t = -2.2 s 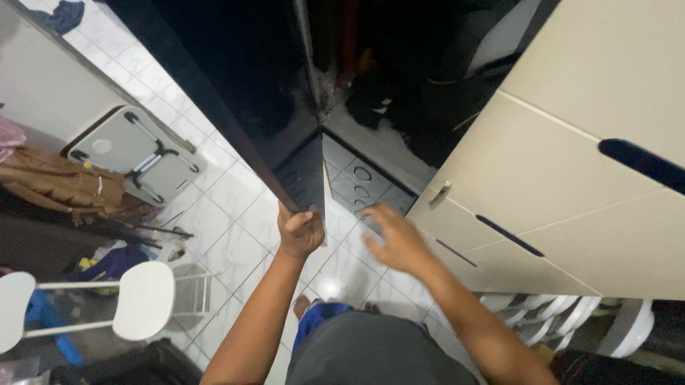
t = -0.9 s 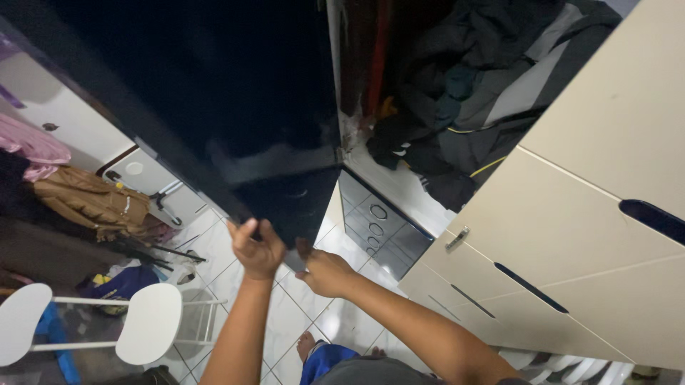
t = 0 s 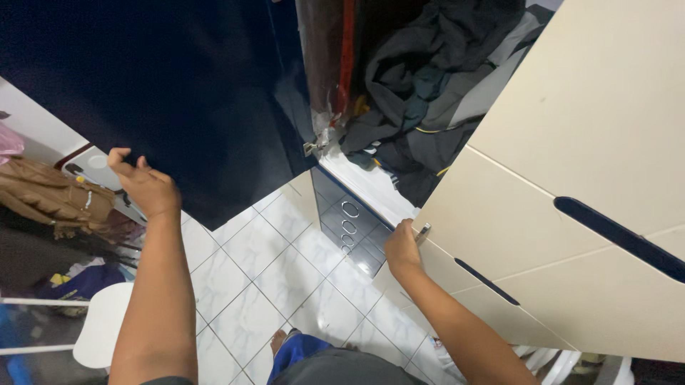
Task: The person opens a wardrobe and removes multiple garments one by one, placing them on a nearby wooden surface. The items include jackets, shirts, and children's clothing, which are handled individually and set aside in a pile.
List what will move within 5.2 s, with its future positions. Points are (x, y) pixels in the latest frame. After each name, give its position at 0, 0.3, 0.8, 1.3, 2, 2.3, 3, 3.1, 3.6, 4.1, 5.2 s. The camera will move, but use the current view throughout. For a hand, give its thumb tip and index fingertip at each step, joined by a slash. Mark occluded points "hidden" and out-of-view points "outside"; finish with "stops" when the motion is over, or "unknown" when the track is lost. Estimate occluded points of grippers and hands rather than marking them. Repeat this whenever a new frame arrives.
dark blue wardrobe door: (171, 91) (171, 93) (165, 90) (371, 132) stops
cream wardrobe door: (567, 209) (579, 225) (622, 249) outside outside outside outside outside outside outside outside
left hand: (138, 164)/(128, 155) (145, 167)/(134, 155) (246, 191)/(187, 206) (578, 334)/(578, 285) outside/(590, 372) outside outside outside outside outside (506, 326)/(512, 333)
right hand: (398, 246)/(402, 239) (405, 252)/(409, 245) (415, 261)/(421, 256) (421, 279)/(429, 269) (426, 285)/(438, 269) outside/(431, 382) outside outside outside outside (481, 357)/(518, 356)

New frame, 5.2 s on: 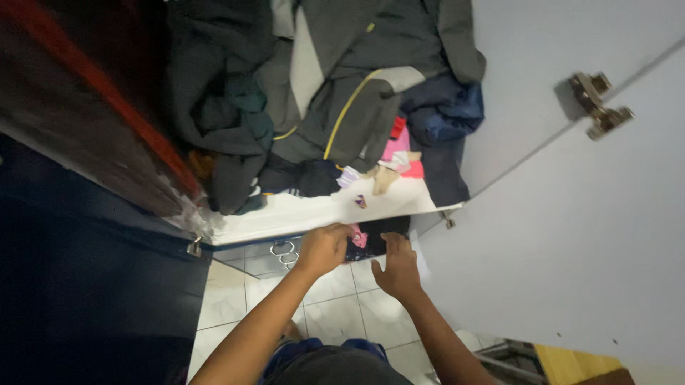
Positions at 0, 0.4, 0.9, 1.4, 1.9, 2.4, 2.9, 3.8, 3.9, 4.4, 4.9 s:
black hoodie with green and white print: (214, 75) (214, 75) (214, 75) (214, 75) (214, 75) (192, 7) outside (230, 67) (232, 75) (247, 86) (228, 107)
grey jacket with yellow piping: (348, 75) (348, 75) (348, 75) (354, 34) (345, 54) (332, 51) (373, 73) outside stops
left hand: (344, 235)/(353, 234) (306, 160)/(311, 157) (341, 30)/outside (321, 64)/(323, 40) (325, 117)/(280, 80) (197, 67)/(170, 62) (155, 21)/(137, 2) (257, 176)/(239, 167) (252, 183)/(237, 180) (230, 148)/(245, 135) (237, 141)/(251, 131)
right hand: (374, 263)/(384, 234) (366, 245)/(373, 217) (374, 181)/(383, 159) (403, 91)/(452, 43) (369, 73)/(372, 24) (378, 95)/(408, 26) (331, 133)/(334, 87) (298, 101)/(270, 66) (288, 81)/(270, 51) (308, 125)/(297, 85) (324, 154)/(309, 121)

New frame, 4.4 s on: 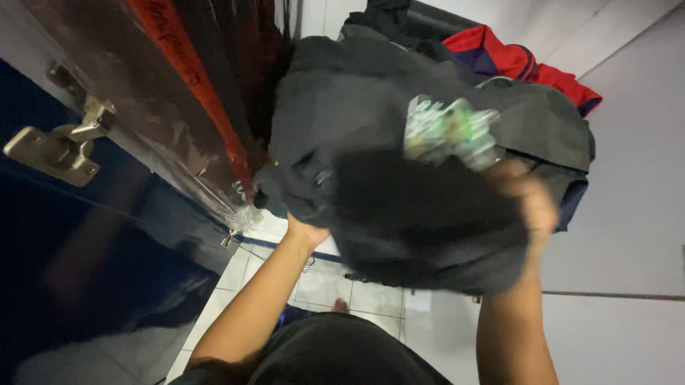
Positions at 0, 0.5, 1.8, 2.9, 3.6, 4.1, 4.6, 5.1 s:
black hoodie with green and white print: (391, 166) (353, 170) (418, 241) (398, 316) (466, 370) outside outside outside
left hand: (318, 179)/(334, 165) (328, 176)/(343, 166) (413, 246)/(377, 164) (368, 297)/(384, 267) (437, 310)/(446, 298) outside/(463, 372) outside outside
right hand: (431, 220)/(439, 177) (420, 237)/(419, 197) (477, 210)/(481, 203) (433, 335)/(438, 296) outside/(423, 376) outside outside outside

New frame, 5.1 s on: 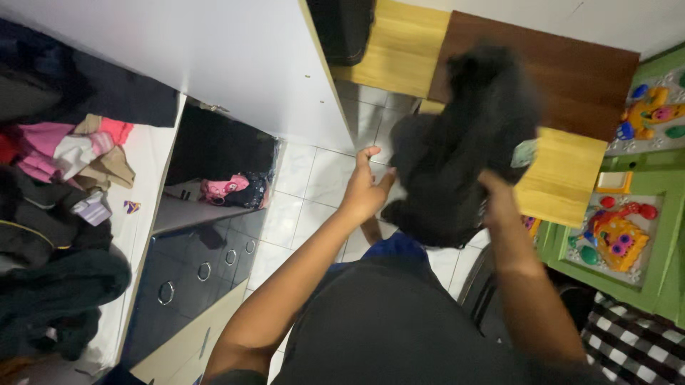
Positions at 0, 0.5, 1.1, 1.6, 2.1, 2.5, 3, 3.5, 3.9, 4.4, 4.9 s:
black hoodie with green and white print: (466, 144) (481, 83) (420, 77) stops
dark green hoodie with white stripes: (59, 299) (59, 299) (59, 299) (59, 299) (59, 299) outside outside outside outside outside outside
left hand: (387, 179)/(374, 154) (382, 187)/(375, 173) (243, 225)/(234, 217) outside outside outside outside outside outside outside outside
right hand: (480, 170)/(468, 165) (483, 115)/(492, 94) (286, 186)/(276, 172) (148, 343)/(129, 335) outside outside outside outside outside outside outside

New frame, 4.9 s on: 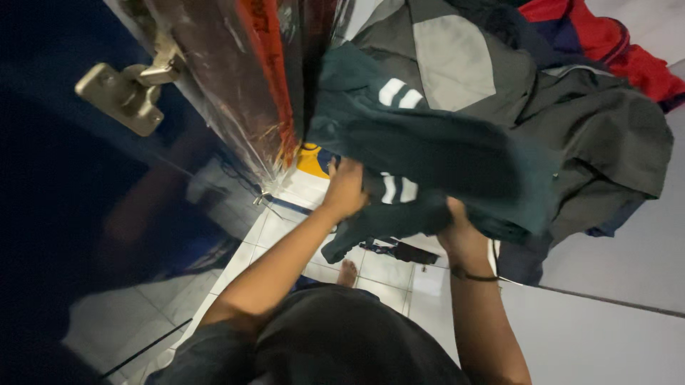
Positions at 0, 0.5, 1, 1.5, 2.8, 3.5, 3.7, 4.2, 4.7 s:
dark green hoodie with white stripes: (428, 160) (528, 267) (521, 357) outside outside outside stops
left hand: (367, 197)/(362, 166) (376, 186)/(361, 143) outside/(502, 317) outside outside outside outside (459, 258)/(461, 238) (507, 166)/(551, 118)
right hand: (458, 194)/(434, 198) (661, 319)/(673, 285) outside/(571, 378) outside outside outside outside (473, 382)/(484, 356) (483, 313)/(493, 290)

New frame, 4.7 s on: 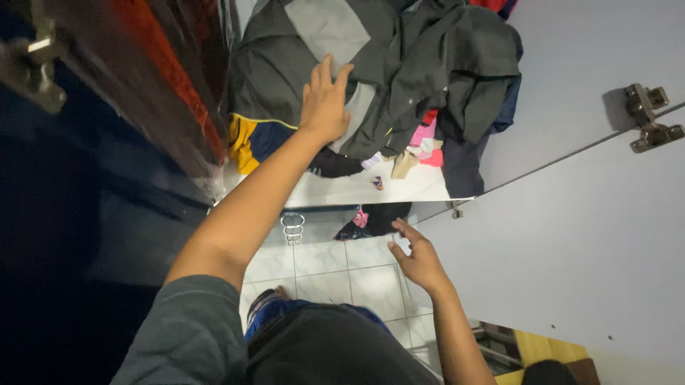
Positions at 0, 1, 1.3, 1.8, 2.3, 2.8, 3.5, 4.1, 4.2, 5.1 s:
grey jacket with yellow piping: (375, 75) (389, 114) (401, 187) (437, 228) (373, 276) (450, 335) outside outside outside outside
left hand: (347, 117)/(350, 66) (358, 197)/(378, 162) (376, 264)/(378, 193) (369, 298)/(376, 265) (406, 310)/(401, 239) (490, 337)/(476, 295) outside outside outside outside
right hand: (389, 245)/(394, 223) (399, 196)/(446, 149) (388, 230)/(416, 191) (430, 227)/(451, 194) (423, 306)/(465, 253) (420, 384)/(454, 340) outside outside outside outside

